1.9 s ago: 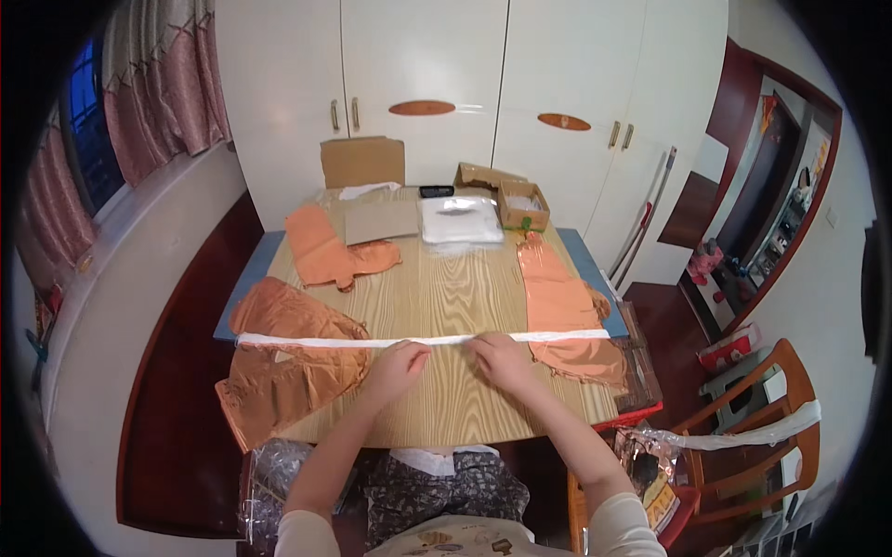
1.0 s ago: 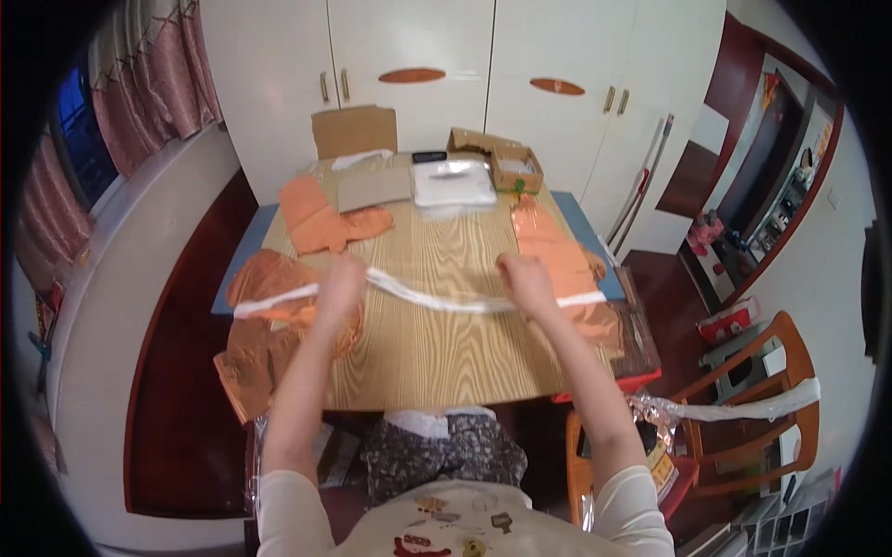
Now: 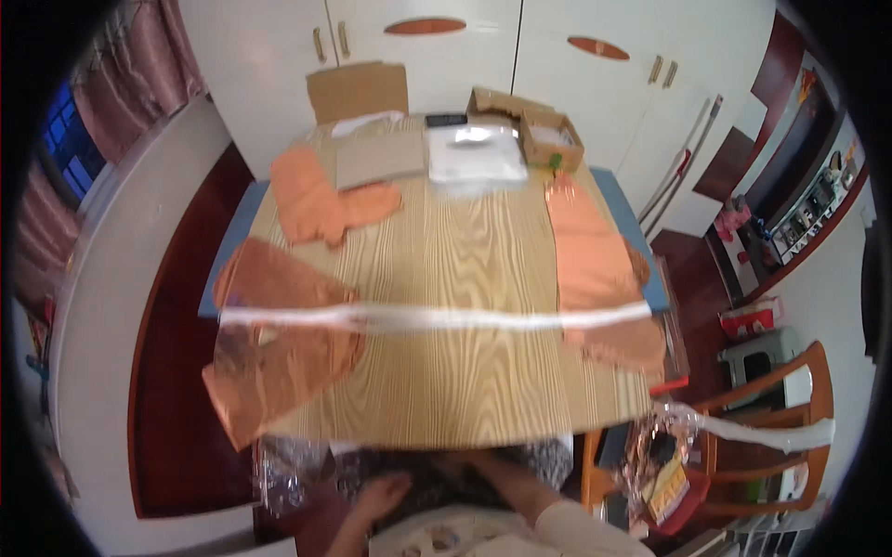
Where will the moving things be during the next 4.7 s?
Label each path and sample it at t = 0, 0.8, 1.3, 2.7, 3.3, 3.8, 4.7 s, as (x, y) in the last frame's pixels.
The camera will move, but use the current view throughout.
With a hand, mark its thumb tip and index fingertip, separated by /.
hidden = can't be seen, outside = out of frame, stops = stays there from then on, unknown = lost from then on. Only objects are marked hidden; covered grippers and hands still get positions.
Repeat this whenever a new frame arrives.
white ribbon strand coil: hidden hidden hidden (439, 206) (444, 241) (444, 243) (451, 250)
left hand: (406, 485)/(405, 478) (459, 453)/(460, 447) (426, 461)/(432, 455) (383, 187)/(398, 182) (430, 220)/(433, 229) (419, 240)/(440, 244) (439, 244)/(457, 247)
right hand: (442, 442)/(435, 435) (439, 404)/(444, 393) (473, 504)/(460, 494) (470, 229)/(470, 257) (460, 251)/(452, 258) (474, 235)/(463, 238) (486, 228)/(482, 225)

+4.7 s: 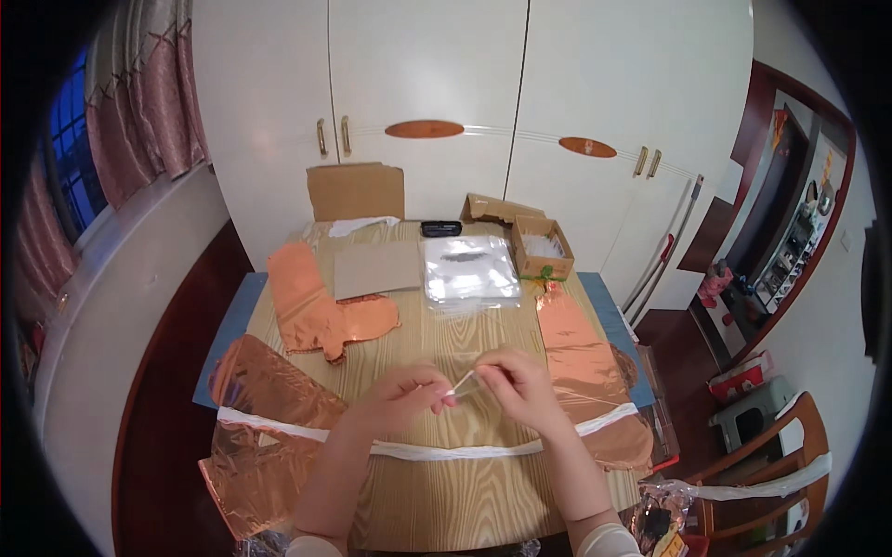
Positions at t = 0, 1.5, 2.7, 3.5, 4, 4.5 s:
white ribbon strand coil: (450, 393) (450, 388) (450, 459) (446, 457) (453, 462) (441, 447)
left hand: (439, 388)/(455, 389) (440, 387)/(460, 386) (437, 461)/(451, 459) (436, 463)/(447, 460) (446, 472)/(458, 467) (433, 460)/(447, 446)
right hand: (482, 372)/(478, 368) (475, 377)/(468, 380) (463, 449)/(459, 448) (460, 466)/(455, 461) (464, 455)/(461, 449) (447, 471)/(444, 456)

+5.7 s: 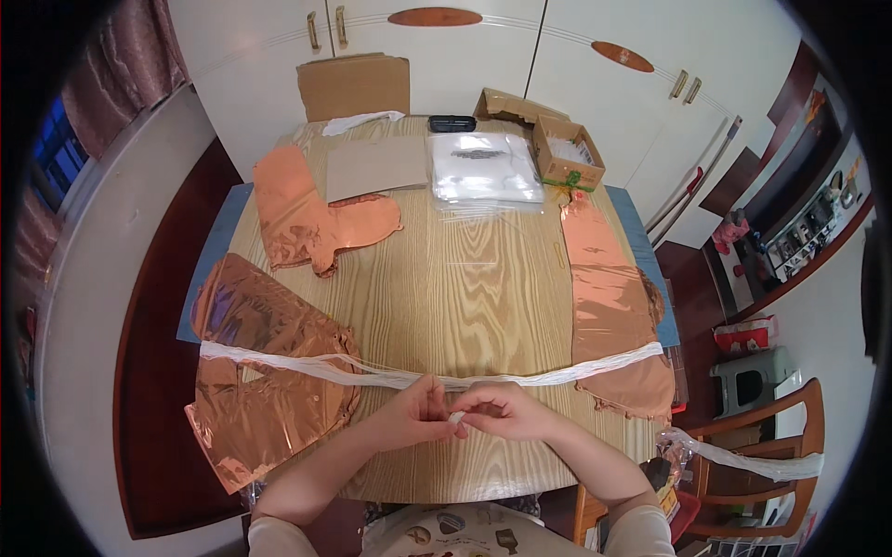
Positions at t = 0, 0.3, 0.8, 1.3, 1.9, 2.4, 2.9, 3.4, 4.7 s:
white ribbon strand coil: (456, 416) (457, 427) (449, 422) (525, 240) stops
thin clear plastic straw: (471, 263) (471, 263) (471, 263) (471, 263) (471, 263) (471, 257) (466, 216) hidden hidden
left hand: (453, 426)/(437, 407) (457, 429)/(444, 409) (452, 426)/(442, 407) (434, 388)/(431, 382) (434, 387)/(430, 387) (437, 391)/(433, 389) (435, 386)/(430, 384) (425, 381)/(426, 376) (439, 379)/(439, 375)
right hand: (466, 422)/(458, 415) (467, 426)/(465, 416) (461, 431)/(464, 421) (535, 253)/(534, 248) (507, 212)/(509, 211) (472, 265)/(469, 257) (478, 223)/(480, 219) (462, 376)/(463, 372) (458, 378)/(463, 371)

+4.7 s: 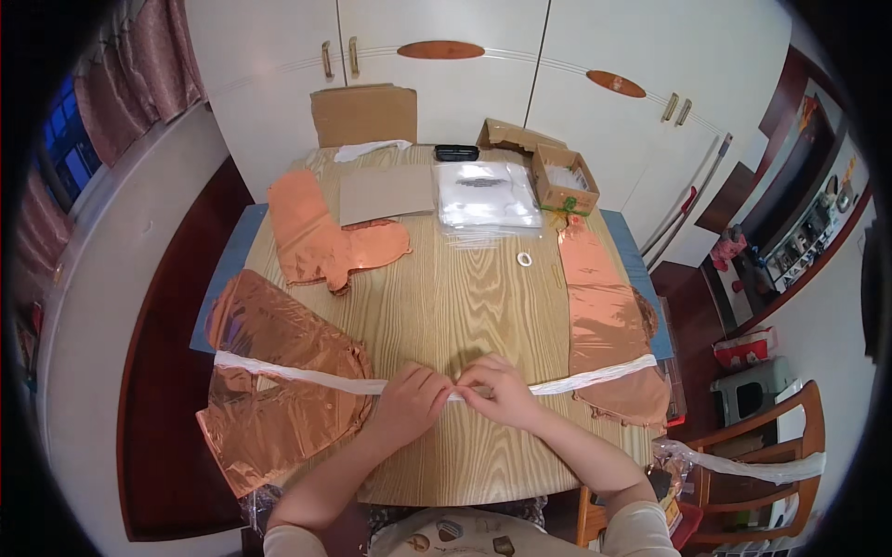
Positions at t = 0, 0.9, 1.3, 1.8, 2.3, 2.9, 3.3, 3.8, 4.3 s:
white ribbon strand coil: hidden (443, 379) (451, 384) (449, 385) (453, 428) (446, 426) (453, 399) (447, 401) (454, 410)
left hand: (446, 390)/(445, 385) (416, 372)/(426, 374) (429, 394)/(438, 387) (446, 403)/(454, 401) (440, 432)/(456, 426) (438, 427)/(453, 424) (437, 416)/(450, 414) (443, 423)/(458, 414) (448, 422)/(460, 413)
right hand: (463, 389)/(467, 382) (454, 385)/(451, 392) (470, 388)/(466, 391) (459, 419)/(458, 415) (469, 420)/(468, 414) (463, 415)/(463, 414) (463, 432)/(459, 428) (466, 425)/(465, 422) (466, 422)/(462, 419)

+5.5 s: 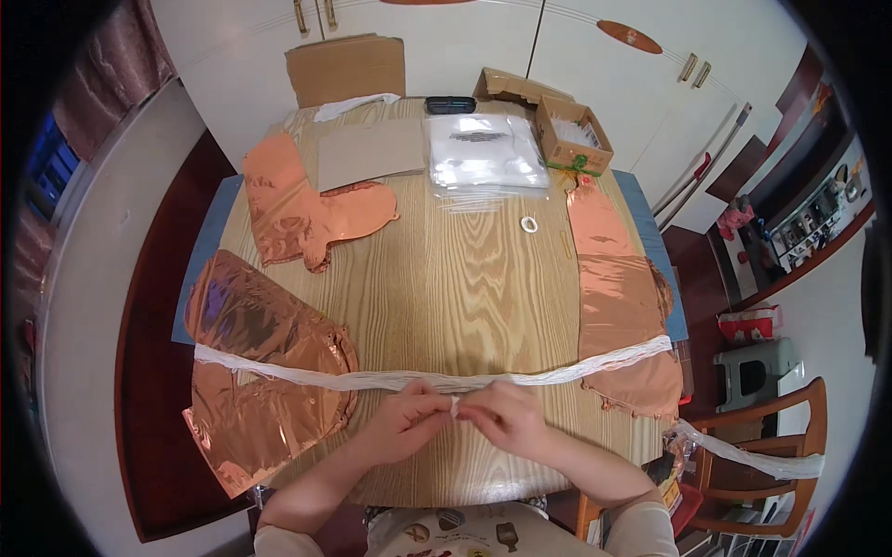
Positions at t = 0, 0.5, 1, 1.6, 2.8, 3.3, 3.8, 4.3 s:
white ribbon strand coil: (454, 408) (454, 408) (448, 383) (453, 411) (539, 224) stops
left hand: (442, 418)/(460, 408) (440, 417)/(458, 408) (435, 404)/(456, 385) (446, 421)/(461, 413) (425, 395)/(429, 385) (434, 400)/(444, 385) (433, 401)/(445, 386) (437, 393)/(433, 387)
right hand: (462, 411)/(464, 404) (469, 404)/(463, 397) (460, 406)/(454, 398) (464, 413)/(448, 396) (496, 318)/(492, 309) (464, 385)/(466, 378) (464, 382)/(465, 375) (467, 401)/(462, 392)

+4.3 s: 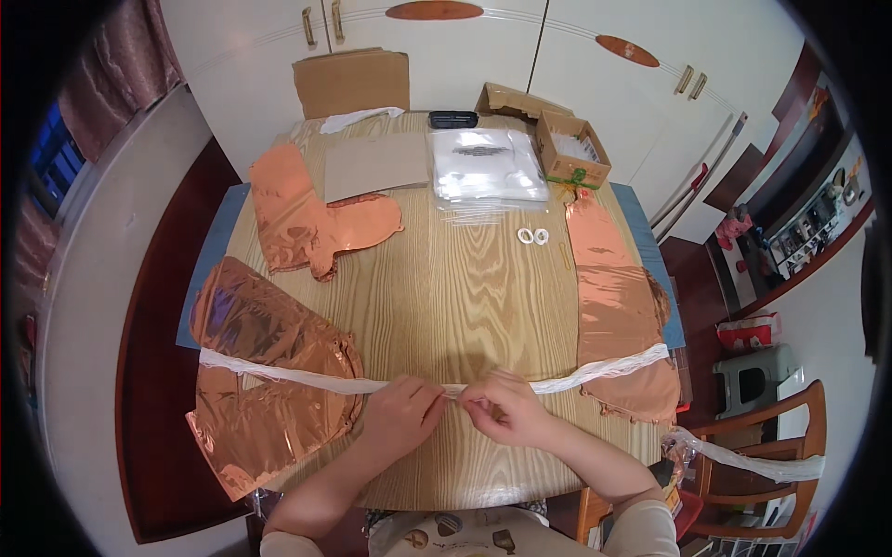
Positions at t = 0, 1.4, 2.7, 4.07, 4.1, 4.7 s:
white ribbon strand coil: (453, 398) (481, 340) (460, 340) (461, 320) (462, 342) (453, 357)
left hand: (442, 398)/(438, 392) (473, 349)/(477, 340) (451, 326)/(454, 316) (446, 347)/(465, 337) (444, 343)/(464, 334) (442, 349)/(461, 348)
right hand: (471, 405)/(466, 396) (470, 369)/(447, 310) (469, 363)/(467, 358) (482, 354)/(474, 349) (482, 357)/(473, 354) (483, 336)/(477, 327)

